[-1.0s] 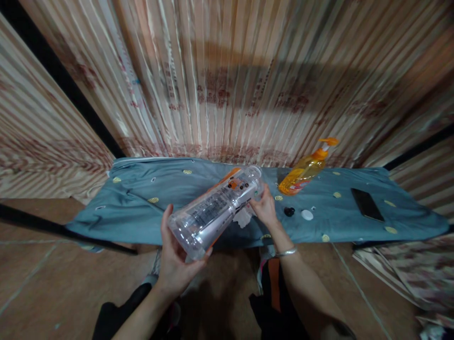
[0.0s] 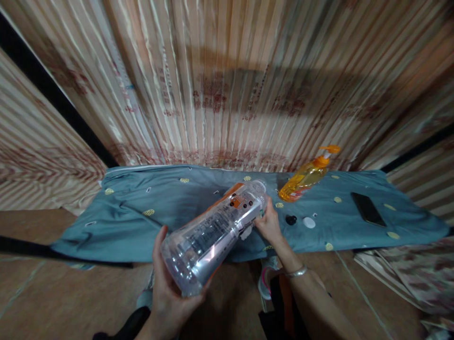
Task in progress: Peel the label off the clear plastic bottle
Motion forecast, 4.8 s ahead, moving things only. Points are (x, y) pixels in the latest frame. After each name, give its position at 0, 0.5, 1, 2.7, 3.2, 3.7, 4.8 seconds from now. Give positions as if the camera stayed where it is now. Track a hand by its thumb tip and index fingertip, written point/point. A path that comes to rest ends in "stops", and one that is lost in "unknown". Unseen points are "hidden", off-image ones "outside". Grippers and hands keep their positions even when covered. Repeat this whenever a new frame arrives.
left hand: (211, 275)/(159, 229) (207, 275)/(167, 231) (209, 271)/(169, 234) (208, 268)/(167, 232) (210, 270)/(174, 233) (206, 277)/(165, 236) (205, 277)/(165, 235)

